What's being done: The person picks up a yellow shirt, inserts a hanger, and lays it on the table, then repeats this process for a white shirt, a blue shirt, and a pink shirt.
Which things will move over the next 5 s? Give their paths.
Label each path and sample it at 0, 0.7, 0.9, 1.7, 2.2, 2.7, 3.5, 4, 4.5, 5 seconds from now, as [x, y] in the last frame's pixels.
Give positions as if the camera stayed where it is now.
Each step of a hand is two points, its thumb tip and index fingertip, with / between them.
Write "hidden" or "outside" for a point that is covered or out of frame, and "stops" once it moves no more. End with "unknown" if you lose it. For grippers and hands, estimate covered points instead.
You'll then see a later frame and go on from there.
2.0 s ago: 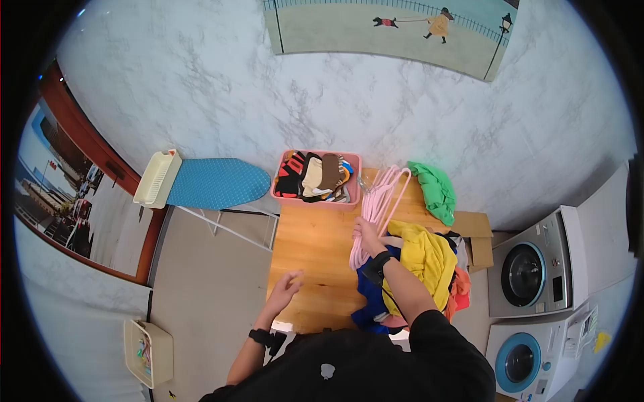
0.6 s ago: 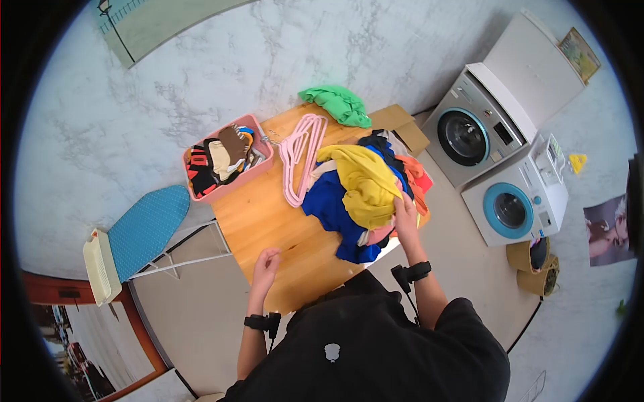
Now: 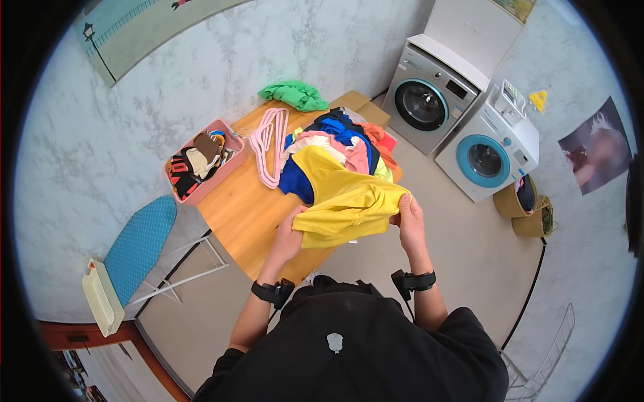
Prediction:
yellow T-shirt with pink lettering: [344, 201] [407, 334] [396, 359] [362, 346] [383, 379] [383, 349] [334, 309] [260, 258] [270, 232] [270, 234]
left hand: [305, 220]/[313, 216] [393, 300]/[400, 303] [413, 329]/[418, 335] [350, 342]/[360, 328] [340, 341]/[350, 324] [339, 309]/[346, 307] [253, 273]/[260, 265] [196, 217]/[202, 215] [235, 214]/[227, 212] [256, 223]/[244, 221]
right hand: [405, 193]/[389, 193] [472, 364]/[462, 356] [443, 372]/[449, 360] [374, 381]/[367, 365] outside/[411, 383] [449, 399]/[450, 384] [436, 340]/[434, 328] [359, 218]/[358, 212] [312, 176]/[314, 172] [262, 163]/[267, 159]

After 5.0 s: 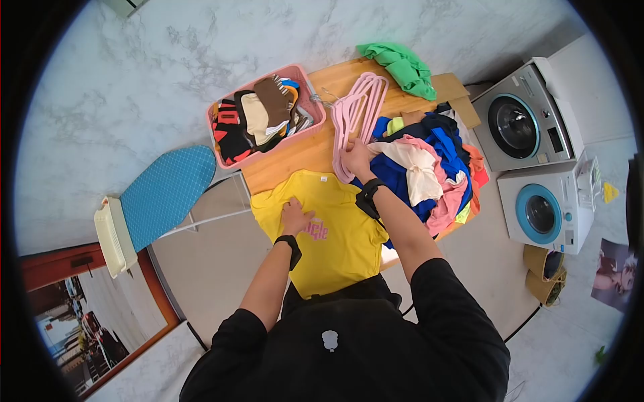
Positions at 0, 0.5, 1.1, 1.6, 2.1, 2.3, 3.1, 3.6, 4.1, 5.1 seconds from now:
yellow T-shirt with pink lettering: [324, 231] [326, 230] [325, 243] [302, 283] [323, 318] [342, 342] [380, 363] [382, 380] [369, 371] [447, 368]
pink hanger: [357, 119] [407, 119] [392, 224] [322, 297] [351, 357] [368, 368] [380, 384] [386, 394] [379, 388] outside
left hand: [312, 214]/[298, 205] [304, 175]/[289, 175] [290, 186]/[286, 189] [291, 233]/[298, 227] [346, 283]/[350, 276] [372, 322]/[379, 318] [388, 379]/[382, 377] [379, 370]/[384, 369] [395, 364]/[397, 359] [377, 352]/[381, 345]
right hand: [342, 148]/[348, 143] [387, 175]/[390, 174] [392, 254]/[391, 243] [328, 318]/[327, 310] [353, 371]/[349, 365] [365, 380]/[363, 373] [380, 388]/[375, 383] [386, 401]/[380, 396] [376, 394]/[373, 389] outside

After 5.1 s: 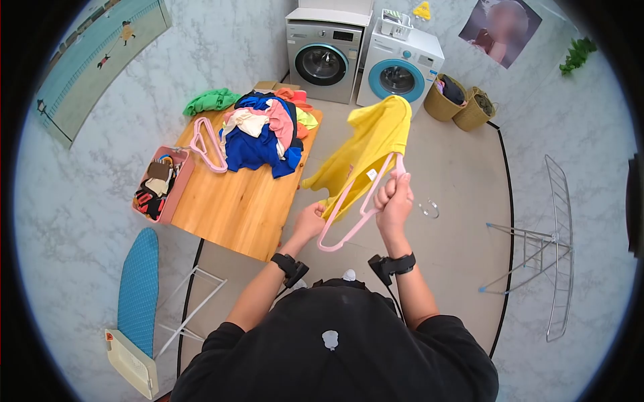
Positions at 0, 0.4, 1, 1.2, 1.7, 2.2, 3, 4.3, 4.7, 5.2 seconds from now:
yellow T-shirt with pink lettering: [364, 151] [373, 185] [358, 194] [359, 219] [350, 210] [376, 232] [349, 211] [334, 223] [332, 222] [338, 216]
pink hanger: [380, 179] [389, 184] [371, 189] [370, 194] [399, 202] [388, 203] [356, 173] [341, 178] [342, 177] [352, 174]
left hand: [327, 219]/[323, 212] [338, 232]/[335, 219] [344, 234]/[337, 202] [334, 199]/[317, 167] [307, 190]/[305, 186] [340, 212]/[342, 200] [302, 199]/[298, 194] [278, 207]/[276, 201] [277, 210]/[275, 204] [252, 222]/[255, 209]
right hand: [409, 176]/[391, 176] [420, 167]/[406, 165] [381, 176]/[368, 181] [379, 185]/[368, 193] [402, 200]/[398, 199] [390, 202]/[392, 203] [423, 195]/[427, 178] [436, 184]/[436, 178] [398, 186]/[400, 186] [415, 172]/[420, 173]

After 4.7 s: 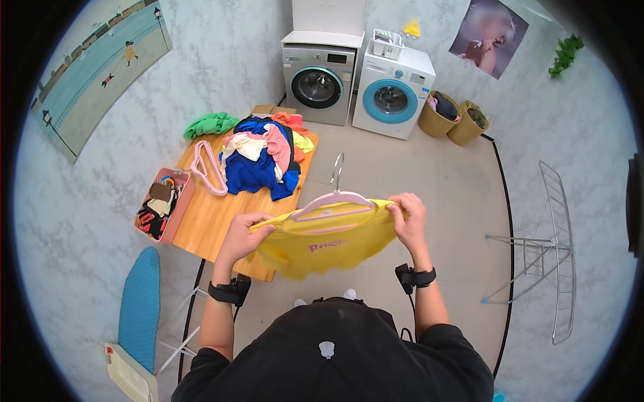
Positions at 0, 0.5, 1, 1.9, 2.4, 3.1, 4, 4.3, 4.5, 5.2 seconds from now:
yellow T-shirt with pink lettering: [327, 241] [332, 235] [314, 239] [262, 264] [243, 242] [247, 243] [246, 227] stops
pink hanger: [335, 198] [343, 194] [333, 190] [241, 233] [208, 218] [202, 217] stops
white shirt: [247, 146] [247, 146] [247, 146] [247, 146] [247, 146] [247, 146] [247, 146] [247, 146] [247, 146] [214, 105]
pink shirt: [279, 147] [279, 147] [279, 147] [279, 147] [279, 147] [279, 147] [279, 147] [262, 128] [239, 107] [239, 107]
left hand: [274, 230]/[273, 225] [251, 242]/[254, 230] [228, 296]/[234, 293] [220, 304]/[222, 301] [205, 276]/[210, 276] [235, 259]/[210, 243] [249, 247]/[216, 242] [249, 230]/[237, 226] [265, 229]/[253, 227] [227, 184]/[216, 187]
right hand: [389, 204]/[391, 204] [403, 189]/[408, 190] [388, 170]/[392, 171] [281, 204]/[279, 198] [243, 184]/[238, 181] [252, 226]/[230, 211] [242, 144]/[238, 142] [266, 120]/[264, 119] [244, 132]/[240, 127] [207, 84]/[201, 87]

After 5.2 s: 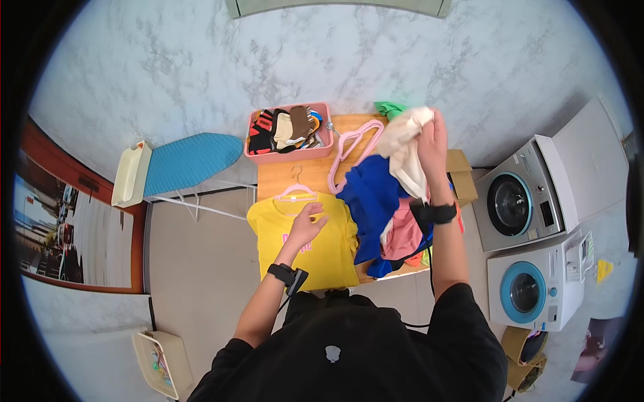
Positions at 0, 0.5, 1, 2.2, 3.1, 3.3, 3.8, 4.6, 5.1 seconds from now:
pink hanger: hidden hidden hidden hidden [346, 152] [349, 153] [322, 169] [339, 206] [311, 245]
white shirt: [406, 149] [322, 176] [247, 182] [255, 233] [235, 261] [240, 251] [256, 247] [250, 261] [254, 276]
blue shirt: [370, 199] [348, 202] [327, 205] [415, 199] [409, 199] stops
left hand: [327, 218]/[320, 204] [286, 182]/[318, 174] [236, 209]/[235, 186] [229, 231]/[240, 227] [212, 264]/[220, 260] [218, 254]/[227, 248] [242, 264]/[238, 246] [234, 272]/[231, 255] [236, 299]/[235, 276]
right hand: [426, 119]/[417, 113] [311, 210]/[299, 207] [336, 230]/[347, 200] [379, 190]/[382, 177] [336, 175]/[343, 178] [348, 166]/[352, 171] [346, 190]/[345, 184] [323, 240]/[325, 232] [316, 269]/[319, 256]

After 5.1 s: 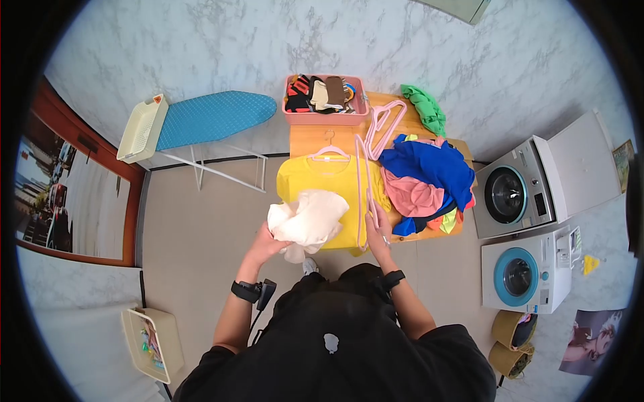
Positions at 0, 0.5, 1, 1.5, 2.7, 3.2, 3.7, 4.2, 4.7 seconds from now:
pink hanger: [365, 191] [371, 292] [374, 333] [291, 357] [279, 369] [276, 372] [277, 373] [280, 370] [297, 364]
white shirt: [307, 219] [327, 270] [327, 347] [303, 372] [245, 341] [238, 334] [254, 347] [251, 339] [277, 326]
left hand: [294, 240]/[291, 216] [318, 290]/[314, 265] [302, 344]/[298, 329] [306, 373]/[296, 360] [219, 324]/[223, 313] [242, 331]/[239, 331] [228, 327]/[224, 335] [249, 335]/[249, 335] [274, 336]/[270, 335]
right hand: [370, 214]/[370, 203] [365, 272]/[368, 257] [375, 334]/[371, 330] [299, 363]/[292, 358] [296, 380]/[290, 371] [281, 378]/[277, 371] [279, 380]/[278, 374] [285, 379]/[281, 373] [295, 357]/[288, 351]

